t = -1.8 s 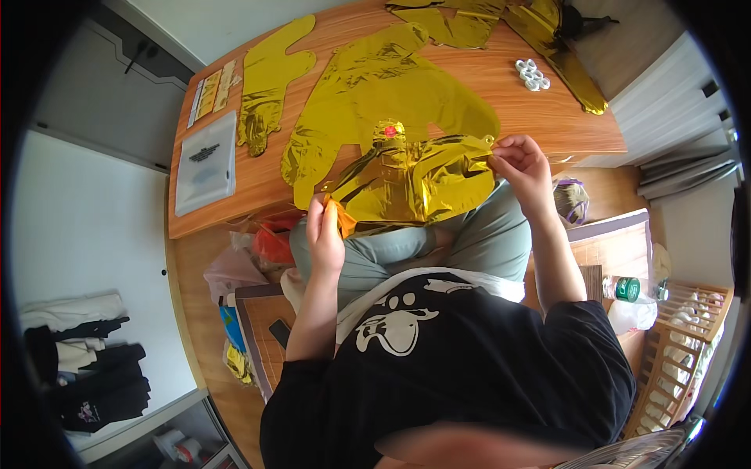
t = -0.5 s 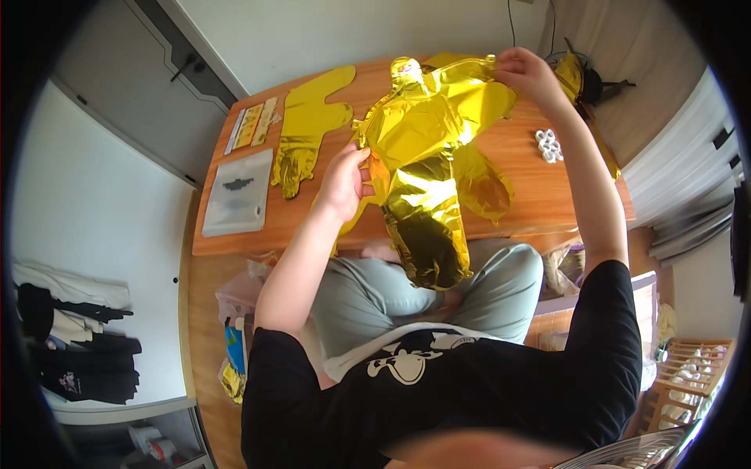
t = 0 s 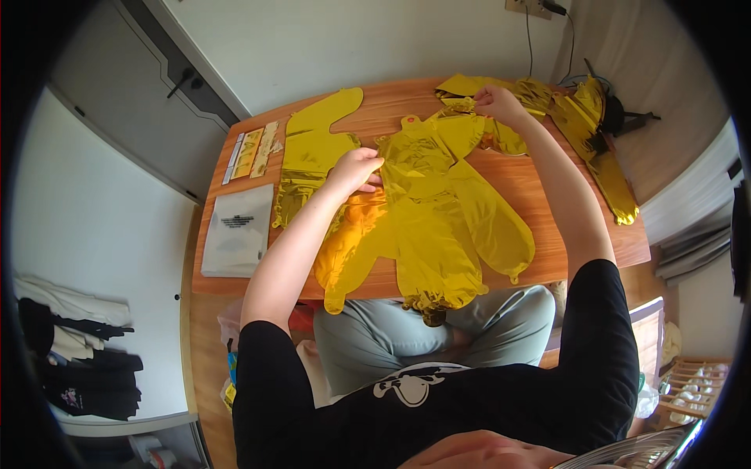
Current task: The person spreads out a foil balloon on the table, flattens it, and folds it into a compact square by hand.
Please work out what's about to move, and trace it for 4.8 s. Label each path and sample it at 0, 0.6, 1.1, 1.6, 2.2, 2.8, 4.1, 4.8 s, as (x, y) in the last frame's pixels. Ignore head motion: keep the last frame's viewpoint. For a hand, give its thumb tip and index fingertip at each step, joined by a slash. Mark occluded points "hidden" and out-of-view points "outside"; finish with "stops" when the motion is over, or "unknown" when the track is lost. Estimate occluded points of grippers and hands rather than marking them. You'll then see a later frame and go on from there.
gold foil letter balloon: (427, 188) (428, 192) (429, 194) (430, 193) (412, 205) stops
left hand: (383, 158)/(378, 156) (391, 175)/(380, 149) (402, 189)/(385, 155) (397, 184)/(385, 156) (396, 185)/(380, 146) unknown
right hand: (475, 108)/(476, 100) (487, 114)/(488, 106) (484, 114)/(486, 106) (483, 113)/(486, 105) (484, 191)/(481, 178) (477, 210)/(470, 196) (478, 212)/(472, 198) (470, 215)/(465, 201)

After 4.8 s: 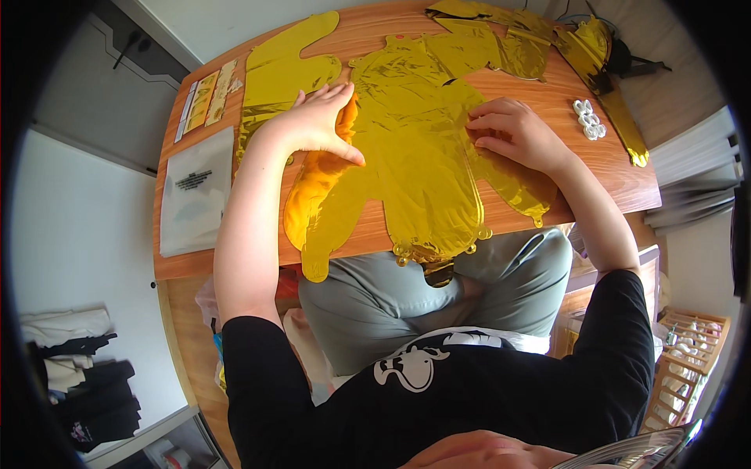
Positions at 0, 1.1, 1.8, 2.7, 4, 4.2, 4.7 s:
left hand: (357, 164)/(346, 83) (410, 151)/(387, 85) unknown
right hand: (485, 144)/(477, 127) (486, 146)/(476, 130) (481, 158)/(472, 152) (486, 158)/(469, 150) (485, 77)/(480, 62) (453, 43)/(478, 27) (447, 19)/(458, 12)

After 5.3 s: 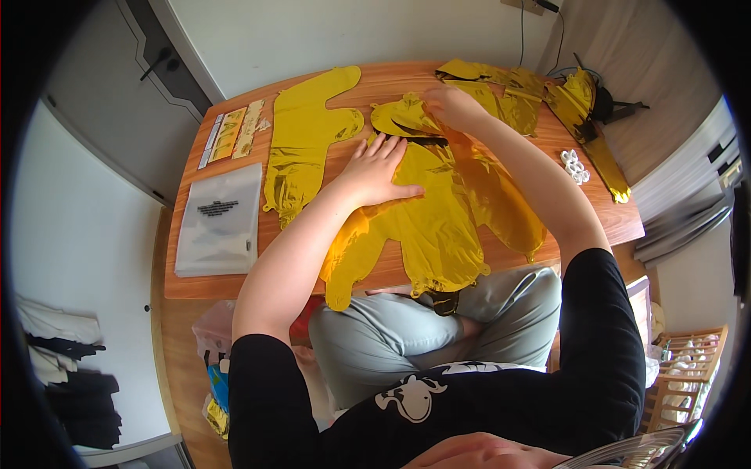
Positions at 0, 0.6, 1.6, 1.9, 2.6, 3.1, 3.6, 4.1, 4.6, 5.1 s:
gold foil letter balloon with two legs: (422, 197) (422, 197) (431, 196) (435, 198) (431, 205) (412, 207) stops
right hand: (425, 106)/(421, 98) (410, 118)/(413, 104) (515, 202)/(528, 179) (516, 208)/(526, 173) (512, 198)/(528, 171) (422, 247)/(418, 225) (445, 155)/(440, 148) (438, 157)/(430, 138) (426, 163)/(428, 132) (414, 182)/(424, 137)

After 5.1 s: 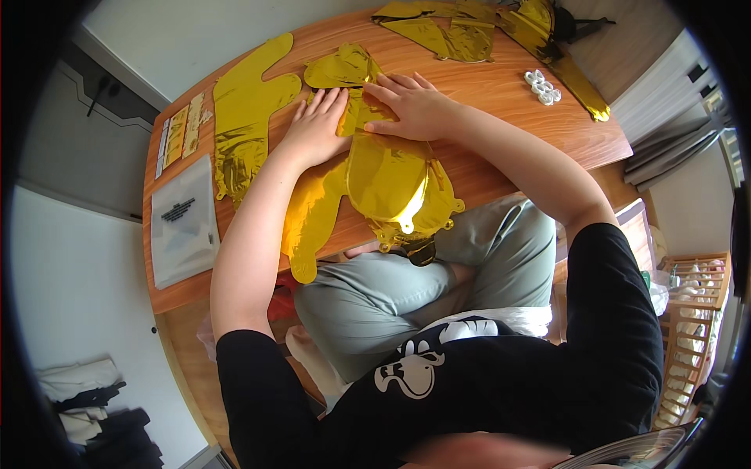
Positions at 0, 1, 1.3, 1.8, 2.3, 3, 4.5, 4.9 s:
gold foil letter balloon: (375, 131) (367, 129) (369, 130) (366, 133) (363, 134) (359, 135) (373, 136) (373, 136)
gold foil letter balloon with two legs: (366, 157) (366, 157) (366, 157) (366, 157) (366, 157) (366, 157) (366, 157) (352, 162)
left hand: (347, 135)/(342, 90) (346, 73)/(347, 63) (358, 66)/(353, 60) (364, 67)/(354, 59) (367, 70)/(359, 60) (369, 76)/(358, 56) (396, 175)/(407, 157) (340, 194)/(352, 173)

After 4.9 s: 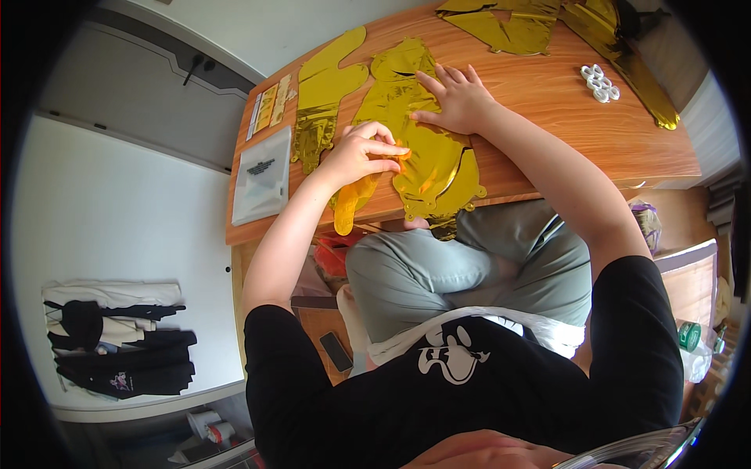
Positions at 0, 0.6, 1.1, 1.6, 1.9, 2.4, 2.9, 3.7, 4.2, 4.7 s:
gold foil letter balloon with two legs: (406, 143) (405, 142) (406, 143) (407, 142) (407, 143) (407, 142) (409, 143) (403, 141) (422, 141) (439, 140)
left hand: (393, 169)/(405, 152) (388, 170)/(407, 171) (433, 170)/(442, 144) (423, 174)/(422, 153) (420, 177)/(418, 128) (418, 183)/(401, 107) (417, 203)/(410, 110) (335, 215)/(346, 229) (410, 159)/(405, 157) (412, 134)/(411, 95)

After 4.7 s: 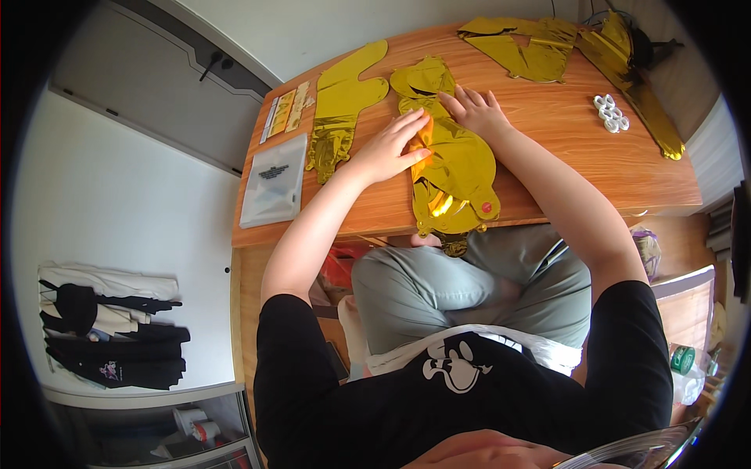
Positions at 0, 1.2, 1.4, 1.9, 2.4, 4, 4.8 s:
left hand: (425, 153)/(427, 114) (429, 160)/(434, 121) (433, 161)/(437, 121) (429, 160)/(435, 121) (423, 134)/(425, 99) (408, 141)/(399, 99) (419, 151)/(424, 105)
right hand: (456, 121)/(441, 92) (457, 127)/(448, 102) (460, 115)/(452, 98) (440, 182)/(423, 173) (442, 189)/(417, 180) (439, 194)/(415, 184) (437, 192)/(413, 185)

